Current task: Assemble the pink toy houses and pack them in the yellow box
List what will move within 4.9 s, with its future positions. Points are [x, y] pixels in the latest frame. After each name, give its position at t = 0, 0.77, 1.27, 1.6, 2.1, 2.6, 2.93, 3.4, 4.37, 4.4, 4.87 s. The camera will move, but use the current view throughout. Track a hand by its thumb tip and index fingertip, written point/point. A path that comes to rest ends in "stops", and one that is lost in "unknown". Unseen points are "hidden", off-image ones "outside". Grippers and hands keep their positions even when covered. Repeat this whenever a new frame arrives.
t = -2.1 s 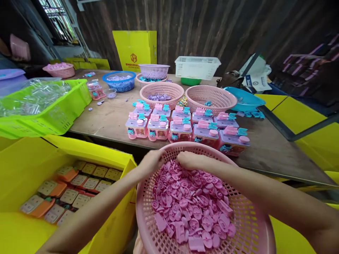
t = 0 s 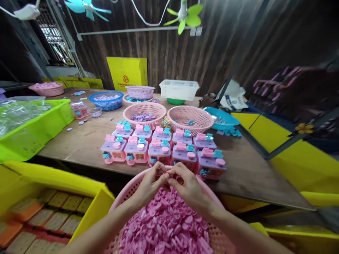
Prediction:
small round pink knob: [167, 171] [216, 139] [214, 141] [213, 142] stops
small round pink knob: hidden hidden hidden hidden hidden hidden hidden [178, 191] [180, 175] [180, 175] [181, 178]
left hand: [171, 172]/[166, 174] [204, 145]/[206, 146] [199, 144]/[199, 148] [200, 144]/[200, 147] [187, 152]/[194, 149] [161, 188]/[163, 190] [161, 189]/[161, 194] [159, 188]/[160, 193] [176, 182]/[180, 179] [175, 183]/[179, 181] [161, 187]/[163, 194]
right hand: [169, 175]/[166, 175] [214, 139]/[216, 140] [211, 142]/[210, 145] [212, 144]/[208, 146] [225, 140]/[219, 137] [172, 188]/[165, 188] [176, 187]/[172, 190] [177, 194]/[181, 192] [179, 178]/[177, 170] [178, 179]/[177, 171] [179, 182]/[178, 175]

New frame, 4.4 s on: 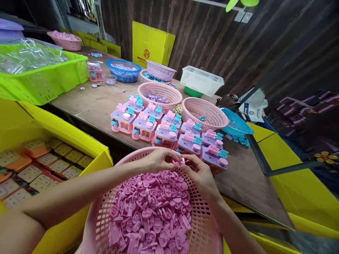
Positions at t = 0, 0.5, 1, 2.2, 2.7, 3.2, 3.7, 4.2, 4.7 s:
small round pink knob: [183, 161] [182, 164] [182, 167] [185, 164] [186, 163] [201, 128] hidden hidden hidden
left hand: [176, 166]/[180, 166] [158, 167]/[157, 173] unknown
right hand: [182, 163]/[180, 156] [180, 166]/[179, 160] [179, 170]/[178, 164] [185, 166]/[183, 160] [184, 166]/[183, 162] [201, 130]/[202, 129] [198, 132]/[198, 137] [198, 131]/[193, 130] [166, 172]/[157, 175]

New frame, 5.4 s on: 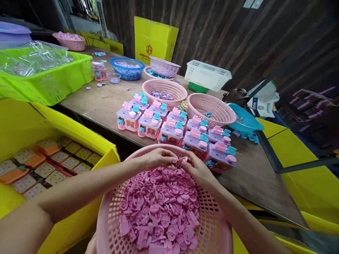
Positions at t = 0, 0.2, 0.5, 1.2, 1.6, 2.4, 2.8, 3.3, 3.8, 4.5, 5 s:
small round pink knob: [184, 160] [183, 159] [181, 159] [178, 159] [182, 142] hidden hidden hidden hidden hidden hidden
left hand: [179, 161]/[178, 162] [180, 158]/[180, 158] [180, 159]/[180, 157] [178, 160]/[177, 158] [179, 155]/[177, 156] [166, 160]/[167, 157] [165, 159]/[166, 156] [162, 172]/[164, 174] [167, 171]/[168, 173] [164, 175]/[165, 176] [168, 172]/[173, 163]
right hand: [181, 161]/[178, 156] [181, 159]/[178, 157] [181, 158]/[179, 149] [180, 158]/[175, 148] [184, 141]/[181, 135] [182, 120]/[182, 123] [182, 121]/[183, 123] [186, 139]/[179, 136] [177, 174]/[172, 172] [178, 173]/[174, 175] [177, 169]/[175, 173]

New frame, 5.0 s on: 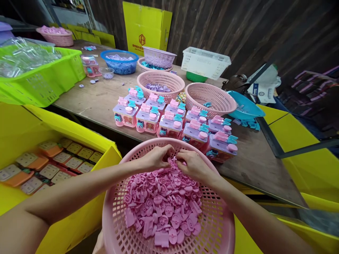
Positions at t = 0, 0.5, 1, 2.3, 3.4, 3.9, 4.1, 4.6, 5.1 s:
left hand: [169, 165]/[173, 156] [167, 164]/[174, 157] [164, 163]/[171, 156] [150, 133]/[157, 121] [150, 137]/[157, 134] unknown
right hand: [178, 161]/[176, 166] [175, 163]/[173, 166] [171, 160]/[168, 165] [160, 103]/[158, 105] [162, 103]/[161, 105] [166, 161]/[166, 160] [165, 161]/[165, 159] [172, 166]/[168, 165] [167, 151]/[165, 154]

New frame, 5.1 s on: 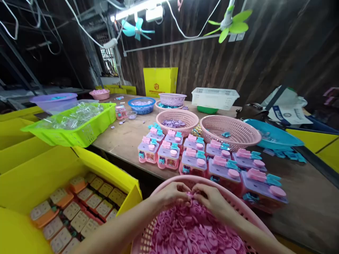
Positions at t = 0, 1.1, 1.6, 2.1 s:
small round pink knob: [190, 195] [193, 187] [190, 185] [174, 169]
left hand: [194, 200]/[190, 195] [197, 191]/[196, 188] [192, 189]/[187, 187] [171, 171]/[176, 169]
right hand: [193, 195]/[191, 198] [195, 185]/[192, 185] [193, 183]/[196, 188] [175, 169]/[176, 169]

